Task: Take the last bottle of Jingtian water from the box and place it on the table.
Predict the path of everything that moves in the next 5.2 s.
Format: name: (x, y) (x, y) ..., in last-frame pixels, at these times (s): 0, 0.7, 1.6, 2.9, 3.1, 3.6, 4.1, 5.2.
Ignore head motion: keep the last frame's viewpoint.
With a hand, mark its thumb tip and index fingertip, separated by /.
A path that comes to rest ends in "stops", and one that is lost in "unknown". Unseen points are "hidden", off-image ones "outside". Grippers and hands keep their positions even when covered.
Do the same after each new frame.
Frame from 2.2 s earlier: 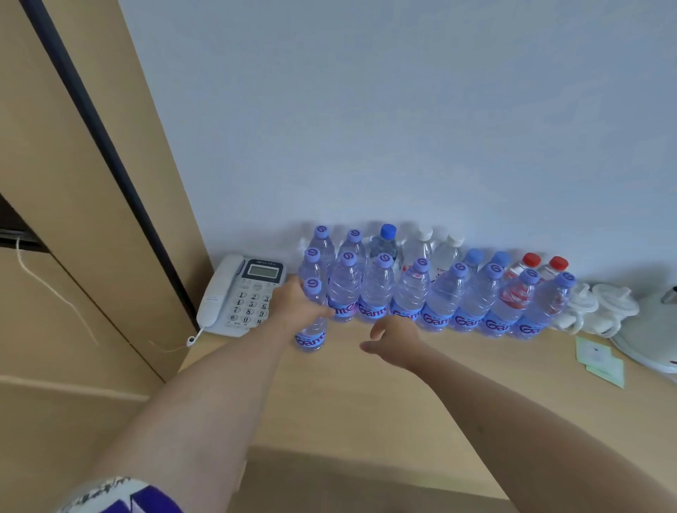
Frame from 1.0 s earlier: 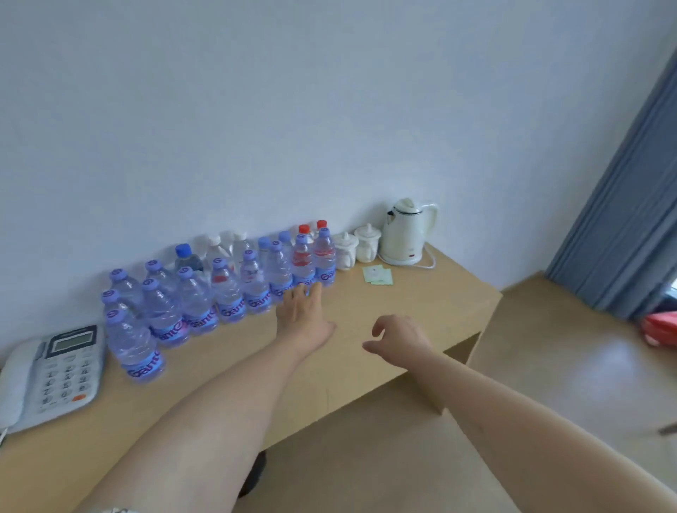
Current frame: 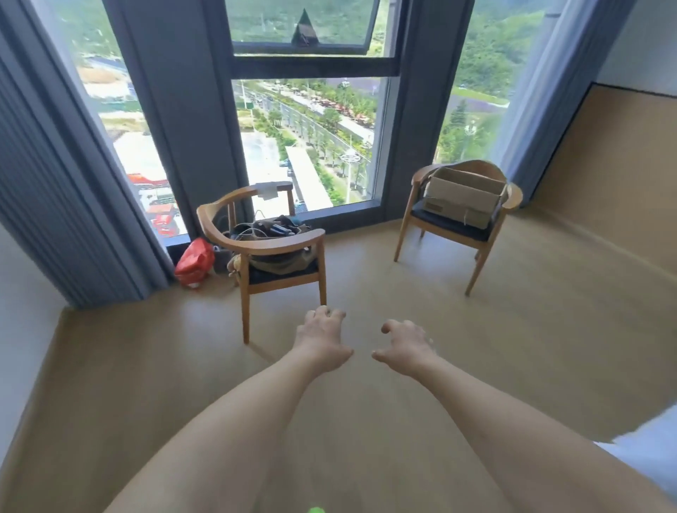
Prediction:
clear Jingtian water bottle with purple-blue cap and label: hidden hidden (445, 197) (445, 197) (445, 198) (451, 190) (435, 146) (329, 189)
left hand: (350, 347)/(342, 313) (408, 241)/(408, 222) (457, 176)/(460, 171) (445, 196)/(446, 196) (441, 199)/(445, 198) (448, 192)/(446, 191) (438, 150)/(432, 149) (337, 196)/(323, 194)
right hand: (371, 349)/(383, 330) (423, 243)/(435, 235) (464, 177)/(471, 176) (453, 200)/(453, 204) (452, 205)/(453, 210) (460, 193)/(457, 195) (443, 147)/(441, 149) (320, 181)/(308, 184)

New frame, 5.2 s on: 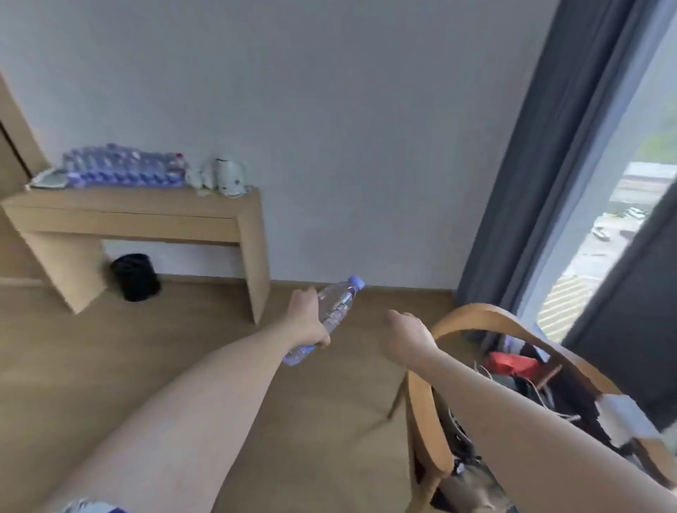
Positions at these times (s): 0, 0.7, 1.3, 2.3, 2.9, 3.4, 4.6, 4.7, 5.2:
clear Jingtian water bottle with purple-blue cap and label: (324, 318) (162, 254) (95, 203) (87, 165) (81, 166) (91, 173) (80, 161) stops
left hand: (329, 345)/(315, 309) (175, 273)/(152, 253) (107, 217)/(89, 203) (97, 170)/(82, 162) (86, 171)/(80, 164) (95, 178)/(89, 172) (93, 161)/(83, 155) stops
right hand: (390, 343)/(387, 327) (223, 267)/(214, 263) (139, 215)/(139, 210) (118, 176)/(117, 173) (106, 175)/(111, 173) (108, 181)/(114, 181) (105, 175)/(112, 175) (105, 175)/(112, 175) (101, 171)/(107, 171)

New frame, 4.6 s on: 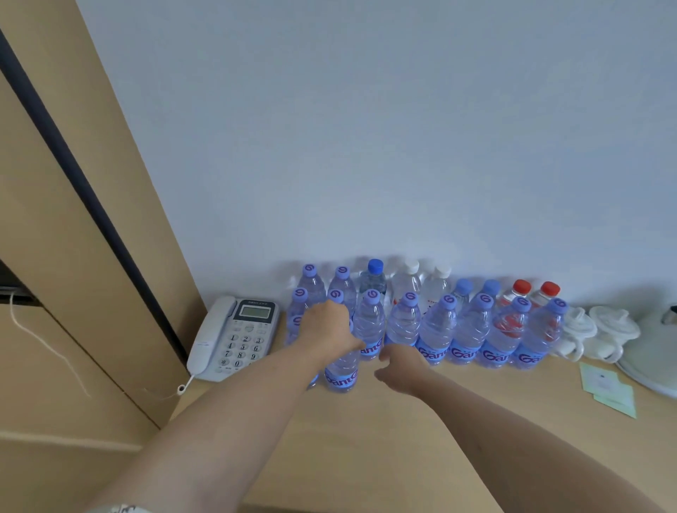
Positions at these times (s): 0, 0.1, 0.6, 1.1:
left hand: (362, 342)/(340, 334) (359, 340)/(337, 334) (358, 336)/(333, 328) (348, 317)/(337, 305)
right hand: (381, 369)/(381, 353) (382, 371)/(383, 354) (377, 366)/(379, 353) (381, 350)/(382, 341)

